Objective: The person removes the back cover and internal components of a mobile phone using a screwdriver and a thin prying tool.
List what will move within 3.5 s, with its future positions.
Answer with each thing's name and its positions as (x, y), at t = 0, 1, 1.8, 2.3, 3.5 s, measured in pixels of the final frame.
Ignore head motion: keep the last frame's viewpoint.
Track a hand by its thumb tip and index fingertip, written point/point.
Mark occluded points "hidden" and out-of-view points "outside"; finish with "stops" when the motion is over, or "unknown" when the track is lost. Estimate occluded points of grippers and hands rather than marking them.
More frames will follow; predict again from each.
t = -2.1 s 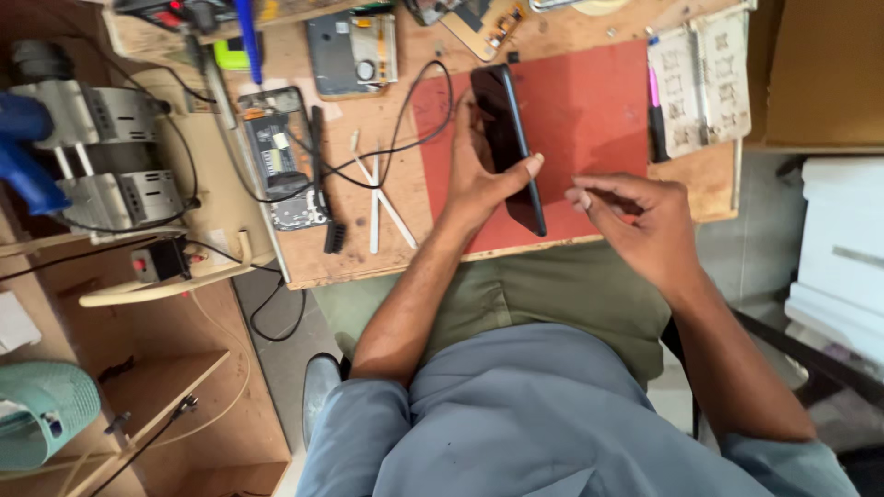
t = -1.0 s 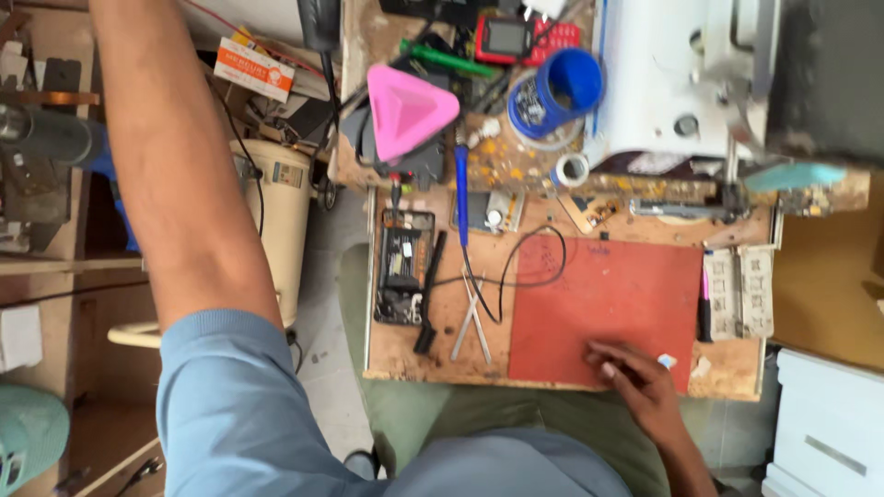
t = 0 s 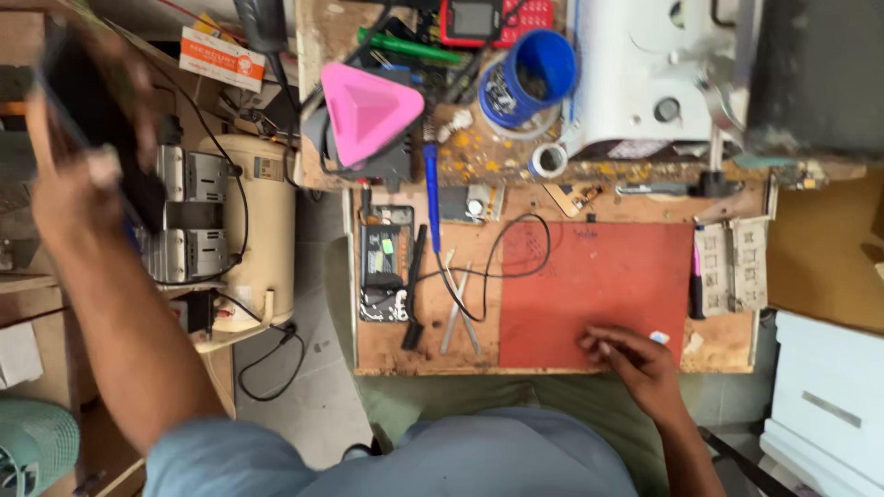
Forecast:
black smartphone: (99, 124) (465, 276) (537, 193) (528, 198) (523, 195)
thin green stick: hidden (423, 148) (544, 128) (531, 165) (491, 161)
left hand: (164, 139)/(122, 36) (486, 348)/(483, 222) (564, 199)/(521, 143) (545, 191)/(507, 151) (550, 192)/(513, 155)
right hand: (607, 348)/(593, 332) (551, 288)/(542, 287) (638, 228)/(630, 221) (599, 239)/(608, 233) (576, 242)/(585, 241)

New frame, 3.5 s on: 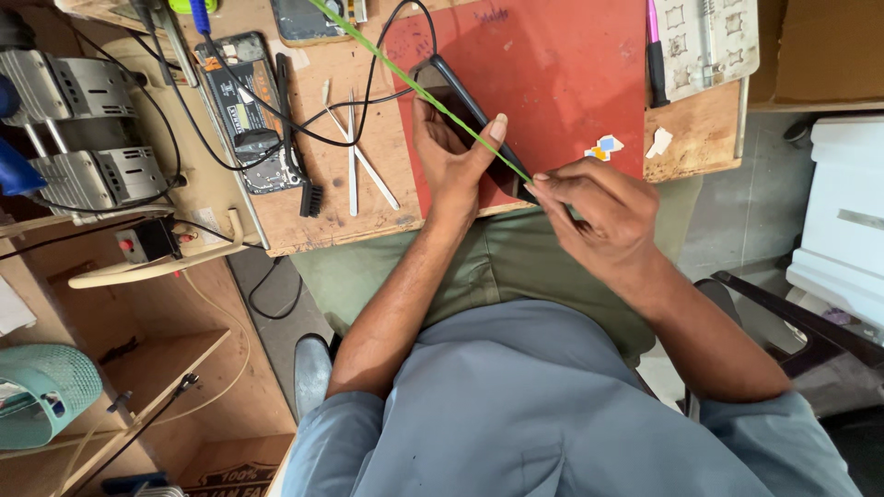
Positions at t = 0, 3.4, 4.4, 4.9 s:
black smartphone: (472, 128) (486, 135) (545, 134) (545, 134)
left hand: (502, 121)/(454, 78) (512, 134)/(471, 93) outside (119, 5)/outside
right hand: (535, 181)/(545, 179) outside (592, 166)/(547, 124) (595, 169)/(530, 143)

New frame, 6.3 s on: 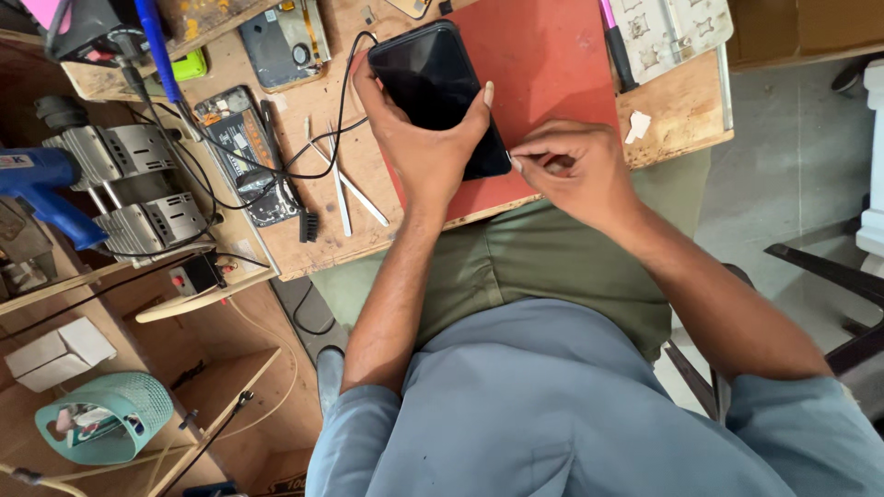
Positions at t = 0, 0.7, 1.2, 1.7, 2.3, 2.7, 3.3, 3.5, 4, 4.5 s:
black smartphone: (439, 99) (464, 85) (463, 91) (440, 109) (456, 116) (462, 112) (470, 114) (472, 113) (484, 122) (467, 127)
left hand: (484, 88)/(390, 45) (508, 84)/(412, 31) (508, 85)/(412, 34) (469, 106)/(394, 45) (476, 124)/(402, 35) (493, 115)/(413, 32) (501, 119)/(421, 35) (505, 119)/(421, 35) (515, 133)/(433, 48) (507, 144)/(421, 58)
right hand: (522, 161)/(517, 153) (522, 150)/(519, 137) (520, 157)/(522, 146) (557, 63)/(562, 59) (562, 115)/(552, 102) (526, 192)/(519, 165) (528, 199)/(521, 171) (530, 196)/(524, 174) (529, 171)/(522, 152) (500, 98)/(492, 73)

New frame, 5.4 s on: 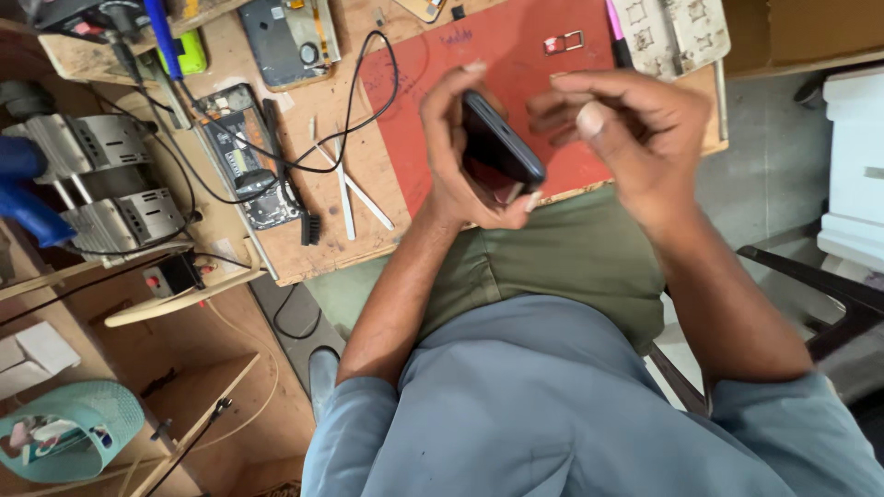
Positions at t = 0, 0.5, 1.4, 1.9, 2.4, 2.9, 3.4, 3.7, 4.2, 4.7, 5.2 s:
black smartphone: (500, 145) (485, 147) (490, 162) (492, 171) (492, 167) (497, 169) (490, 184) (481, 185) (483, 157) (523, 181) (531, 181)
left hand: (538, 189)/(471, 78) (508, 157)/(468, 65) (503, 165)/(475, 128) (478, 172)/(485, 147) (505, 180)/(484, 137) (509, 183)/(491, 150) (485, 181)/(494, 167) (450, 146)/(471, 145) (537, 202)/(472, 89) (542, 203)/(511, 109) (546, 195)/(511, 127)
right hand: (576, 127)/(558, 90) (524, 197)/(500, 127) (531, 204)/(495, 141) (520, 214)/(496, 146) (527, 208)/(494, 140) (527, 210)/(495, 148) (513, 223)/(491, 157) (503, 237)/(486, 164) (515, 201)/(497, 145) (566, 208)/(553, 159) (571, 202)/(582, 136)

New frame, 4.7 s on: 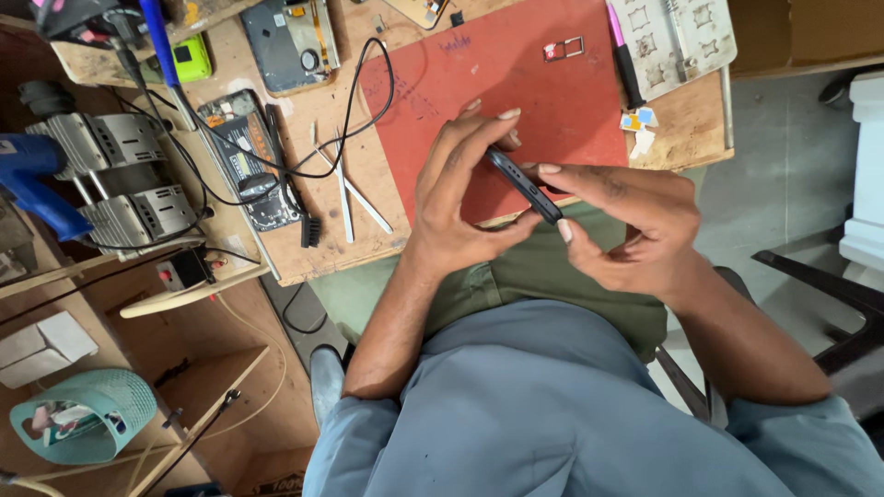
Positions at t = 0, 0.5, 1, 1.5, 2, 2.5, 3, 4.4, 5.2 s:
black smartphone: (524, 185) (531, 185) (541, 179) (550, 174) (500, 155) (505, 153) (510, 149) (518, 135) (513, 139)
left hand: (542, 207)/(512, 113) (547, 199)/(512, 131) (567, 227)/(560, 131) (531, 175)/(469, 73) (461, 102)/(467, 64) (470, 109)/(469, 63) (473, 106)/(458, 58) (509, 112)/(502, 58) (502, 110)/(495, 78)
right hand: (566, 213)/(553, 164) (571, 207)/(580, 142) (585, 199)/(575, 160) (648, 175)/(642, 151) (572, 209)/(566, 193) (521, 141)/(521, 133) (515, 97)/(508, 84) (528, 210)/(517, 122) (522, 221)/(507, 128)

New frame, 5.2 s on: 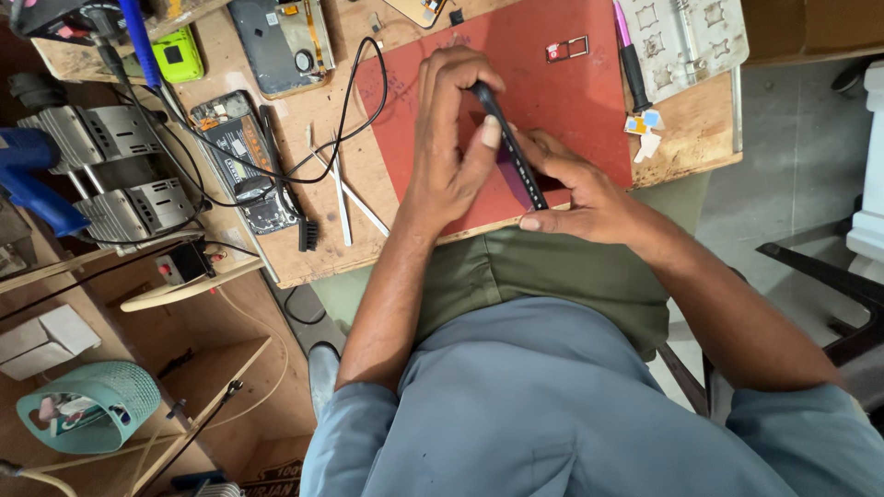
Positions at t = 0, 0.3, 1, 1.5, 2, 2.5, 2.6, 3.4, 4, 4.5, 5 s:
black smartphone: (510, 148) (507, 154) (508, 119) (515, 119) (518, 138) (515, 140) (514, 139) (516, 142) (496, 128) (475, 95) (438, 99)
phone back cover: hidden hidden hidden hidden hidden hidden hidden hidden (509, 164) (515, 143) (542, 153)
left hand: (498, 121)/(490, 86) (491, 109)/(496, 107) (523, 130)/(447, 33) (527, 184)/(463, 67) (489, 189)/(507, 85) (473, 190)/(505, 85) (472, 191)/(504, 86) (473, 199)/(512, 92) (456, 162)/(491, 108) (442, 136)/(445, 119) (417, 130)/(412, 85)
right hand: (519, 230)/(505, 133) (519, 231)/(505, 137) (534, 205)/(518, 121) (558, 177)/(540, 136) (597, 152)/(589, 102) (587, 172)/(583, 101) (588, 171)/(584, 105) (599, 171)/(582, 81) (590, 155)/(572, 81) (556, 149)/(573, 67) (548, 103)/(551, 37)

